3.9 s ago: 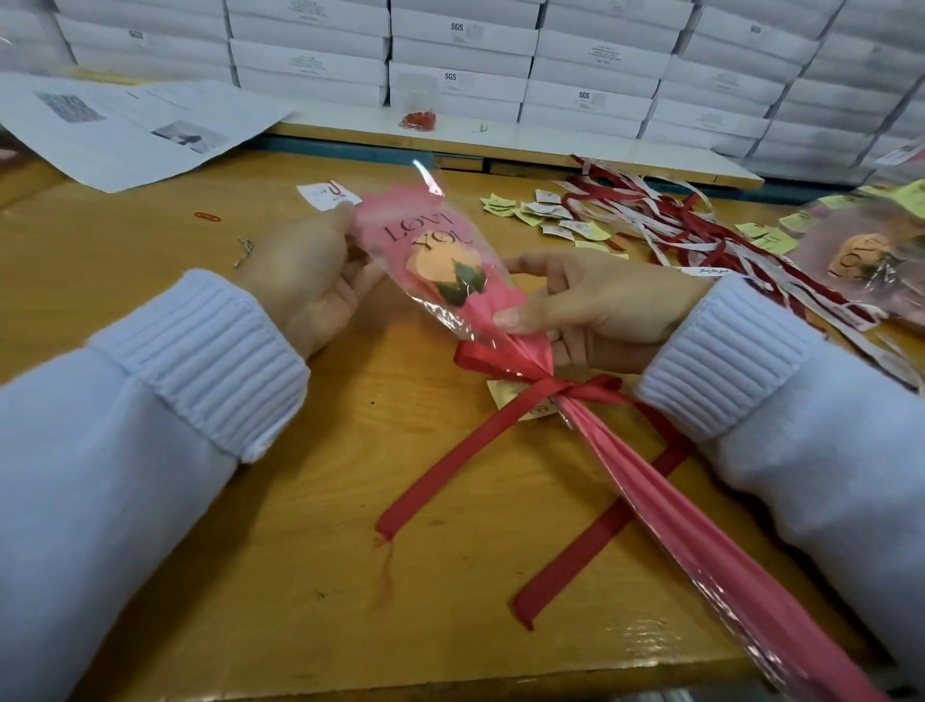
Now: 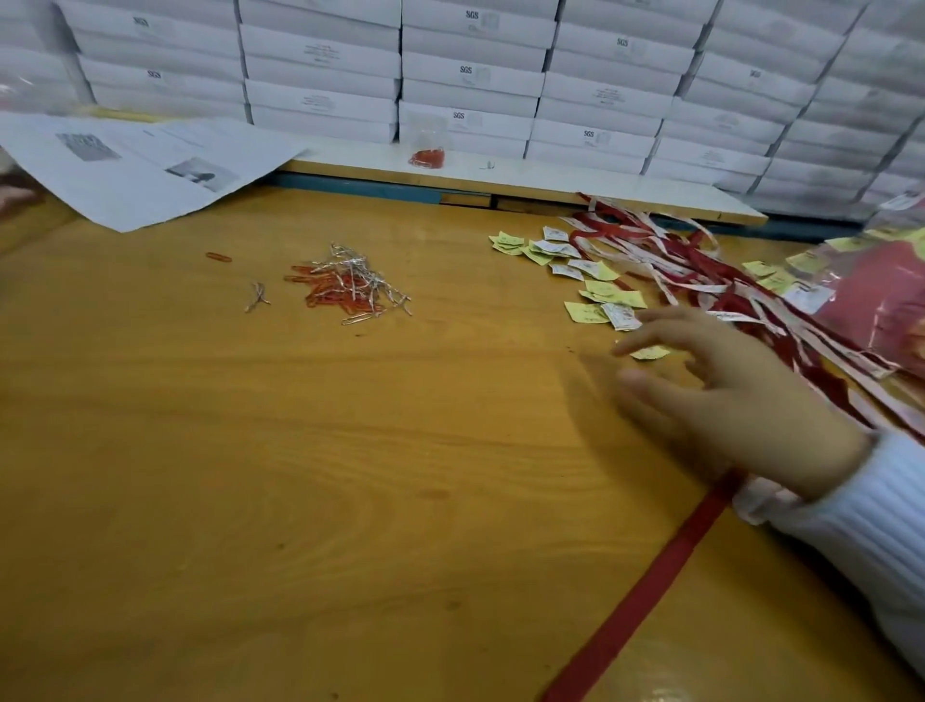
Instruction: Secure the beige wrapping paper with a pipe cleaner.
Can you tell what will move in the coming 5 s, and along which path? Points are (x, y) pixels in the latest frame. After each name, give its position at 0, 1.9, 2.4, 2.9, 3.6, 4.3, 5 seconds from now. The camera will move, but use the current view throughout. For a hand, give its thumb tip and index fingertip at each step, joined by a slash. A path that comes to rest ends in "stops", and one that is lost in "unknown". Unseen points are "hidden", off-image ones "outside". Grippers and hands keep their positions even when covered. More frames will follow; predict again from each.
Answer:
pink rose in beige wrapping: hidden hidden (541, 301) (561, 382) (533, 403) (524, 417) (534, 418)

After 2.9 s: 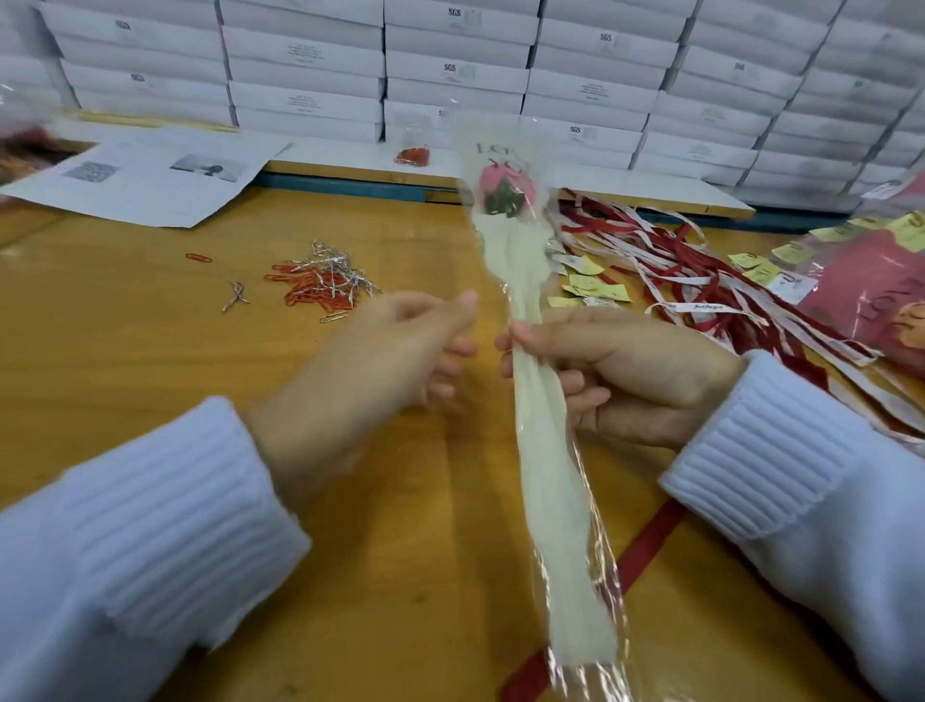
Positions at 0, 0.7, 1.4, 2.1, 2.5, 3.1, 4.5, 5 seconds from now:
pink rose in beige wrapping: (532, 373) (508, 396) (499, 411) (510, 412) (490, 407) (488, 384) (518, 404) (511, 403)
left hand: (480, 288)/(482, 323) (494, 354)/(500, 362) (496, 366)/(500, 364) (500, 378)/(501, 371) (481, 360)/(486, 359) (483, 329)/(487, 321) (377, 267)/(375, 274) (338, 283)/(329, 297)
right hand: (512, 334)/(499, 353) (503, 358)/(513, 357) (500, 355)/(496, 358) (496, 365)/(497, 358) (491, 362)/(479, 344) (500, 329)/(493, 348) (503, 346)/(498, 360) (496, 351)/(496, 364)

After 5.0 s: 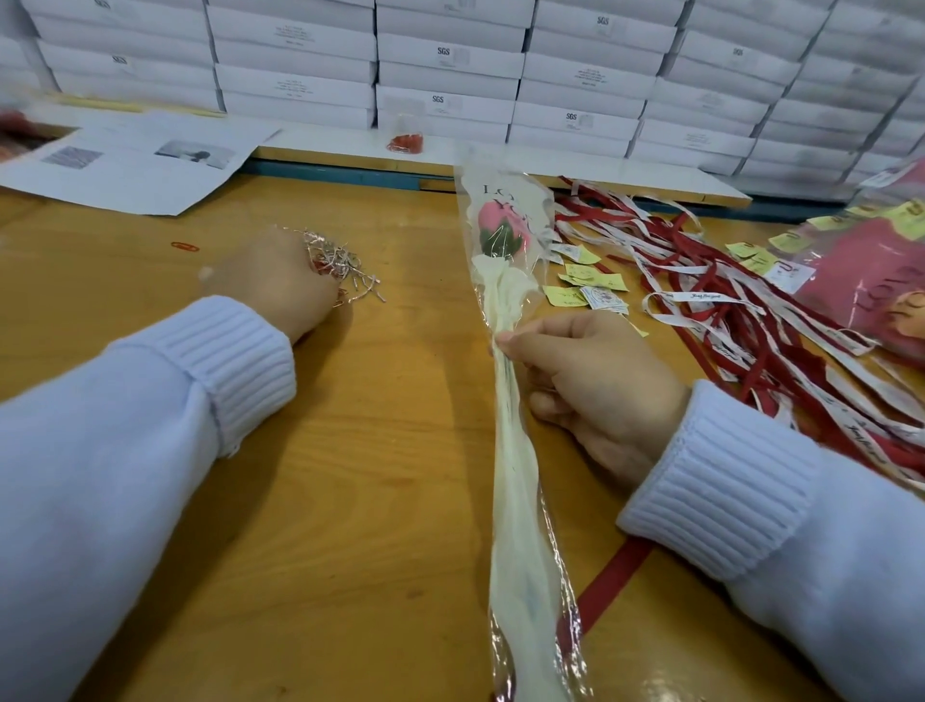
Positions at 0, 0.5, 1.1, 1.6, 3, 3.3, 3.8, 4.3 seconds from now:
pink rose in beige wrapping: (507, 394) (508, 396) (509, 396) (513, 397) (526, 392) (522, 385) (523, 374) (528, 378)
silver twist tie: hidden hidden hidden (494, 333) (508, 331) (507, 316) stops
left hand: (330, 272)/(320, 287) (289, 251)/(279, 276) (409, 246)/(413, 265) (506, 339)/(499, 354) (503, 346)/(501, 353) (491, 326)/(499, 327) (488, 329)/(512, 324) (496, 324)/(520, 318)
right hand: (491, 341)/(492, 355) (491, 341)/(489, 353) (491, 339)/(489, 354) (496, 335)/(493, 357) (510, 297)/(521, 349) (519, 306)/(497, 335) (518, 313)/(489, 311) (504, 328)/(478, 328)

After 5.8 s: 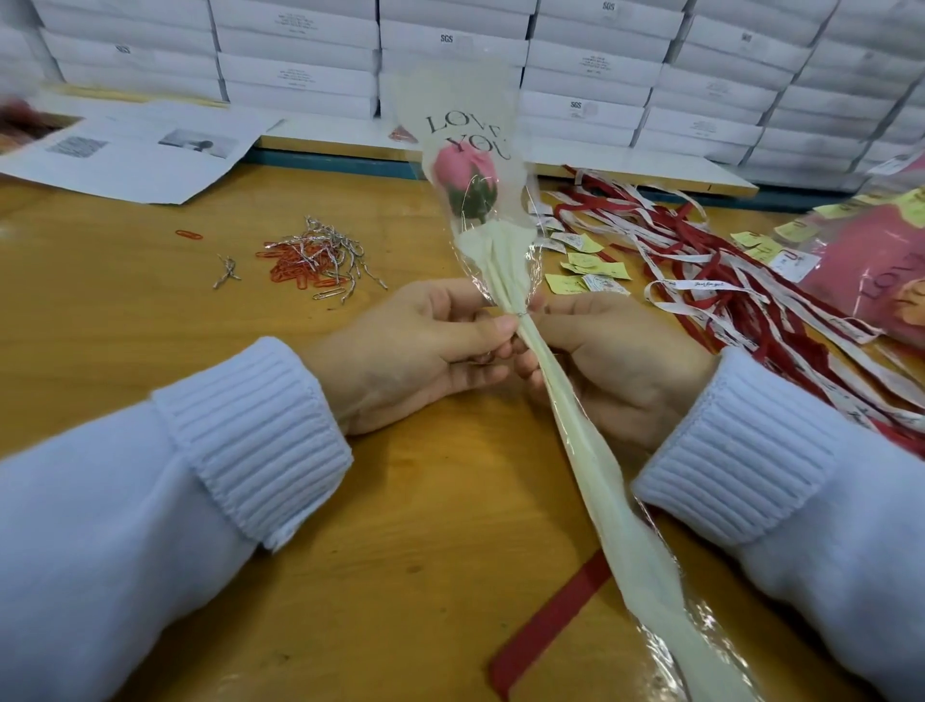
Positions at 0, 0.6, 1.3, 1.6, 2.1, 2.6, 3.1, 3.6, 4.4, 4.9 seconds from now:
pink rose in beige wrapping: (548, 365) (543, 369) (543, 372) (543, 372) (531, 373) (542, 373) (536, 366) (541, 363) (529, 359) (552, 358)
silver twist tie: (519, 314) (509, 313) (498, 317) (499, 314) (498, 319) (509, 317) (505, 303) (507, 302) (496, 302) (508, 297)
left hand: (519, 331)/(544, 311) (508, 326)/(518, 346) (500, 327)/(504, 334) (495, 328)/(501, 338) (492, 328)/(498, 339) (498, 322)/(512, 319) (497, 304)/(506, 329) (493, 307)/(508, 316) (498, 306)/(514, 308) (502, 318)/(497, 306)
right hand: (499, 324)/(481, 333) (503, 306)/(483, 318) (490, 316)/(484, 303) (487, 315)/(483, 307) (491, 318)/(494, 318) (503, 313)/(495, 318) (497, 297)/(486, 299) (500, 291)/(511, 285) (492, 285)/(506, 282) (511, 276)/(524, 281)

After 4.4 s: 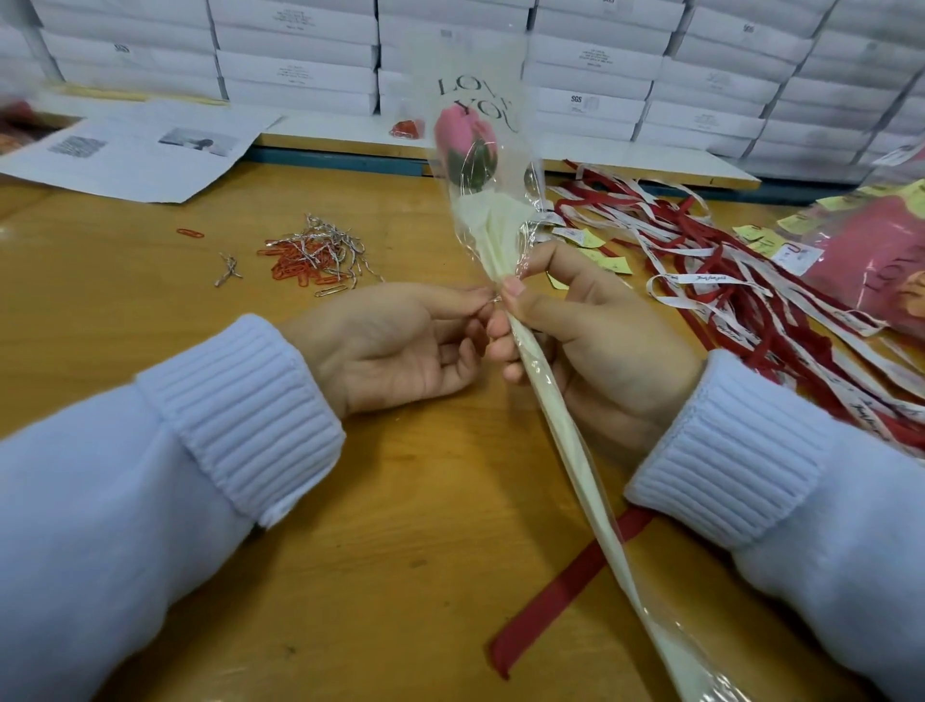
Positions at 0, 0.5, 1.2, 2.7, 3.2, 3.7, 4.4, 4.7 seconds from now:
pink rose in beige wrapping: (530, 353) (553, 352) (564, 354) (557, 352) (552, 348) (555, 335) (554, 342) (551, 344)
silver twist tie: (497, 297) (509, 291) (519, 283) (508, 287) (503, 280) (511, 275) (518, 271) (503, 273)
left hand: (499, 301)/(515, 303) (503, 312)/(499, 301) (505, 270)/(503, 283) (504, 299)/(506, 284) (506, 278)/(516, 292) (509, 282)/(519, 284) (509, 269)/(513, 276) (513, 283)/(524, 305)
right hand: (493, 279)/(507, 276) (512, 271)/(525, 275) (511, 267)/(519, 271) (514, 259)/(518, 272) (512, 264)/(516, 275) (515, 249)/(515, 257) (518, 251)/(519, 269) (511, 256)/(515, 269)

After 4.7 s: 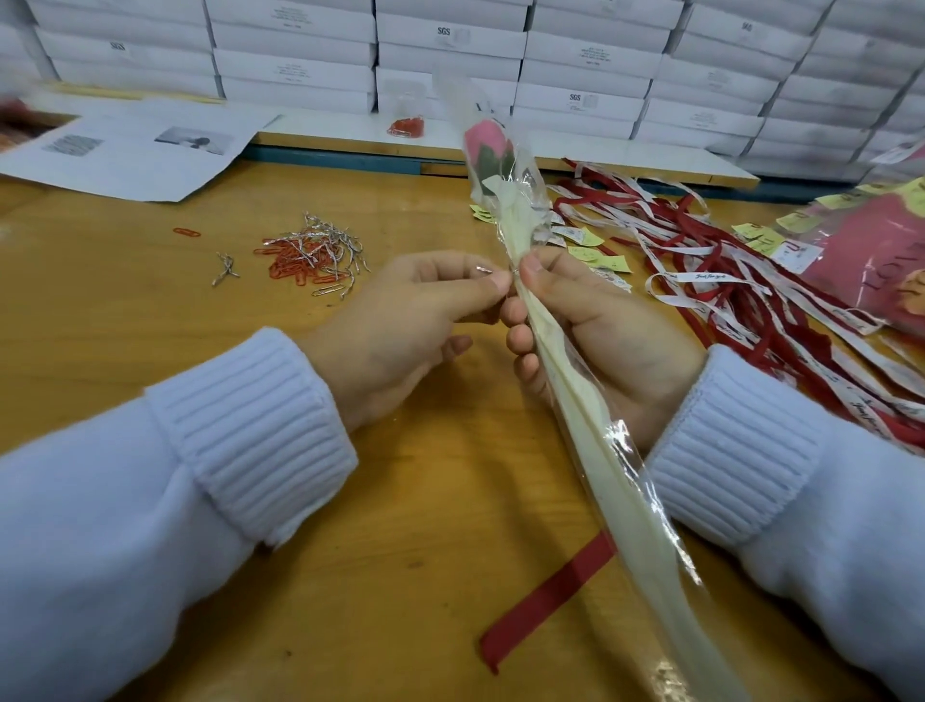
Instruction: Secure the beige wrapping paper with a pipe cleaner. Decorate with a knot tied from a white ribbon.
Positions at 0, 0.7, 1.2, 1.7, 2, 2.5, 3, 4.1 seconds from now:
pink rose in beige wrapping: (551, 343) (548, 347) (531, 341) (539, 334) (530, 337) (526, 355) (517, 366) (526, 363)
white printed ribbon: (701, 276) (701, 276) (701, 276) (701, 276) (701, 276) (701, 276) (701, 276) (570, 285)
left hand: (512, 282)/(523, 304) (488, 308)/(486, 294) (506, 287)/(504, 317) (539, 278)/(573, 321) (539, 299)/(562, 344) (531, 297)/(540, 305) (508, 298)/(522, 314) (524, 303)/(536, 320)
right hand: (510, 255)/(514, 268) (515, 256)/(519, 274) (515, 276)/(518, 281) (522, 262)/(535, 278) (519, 265)/(513, 287) (511, 294)/(526, 288) (515, 306)/(497, 299) (582, 272)/(551, 259)

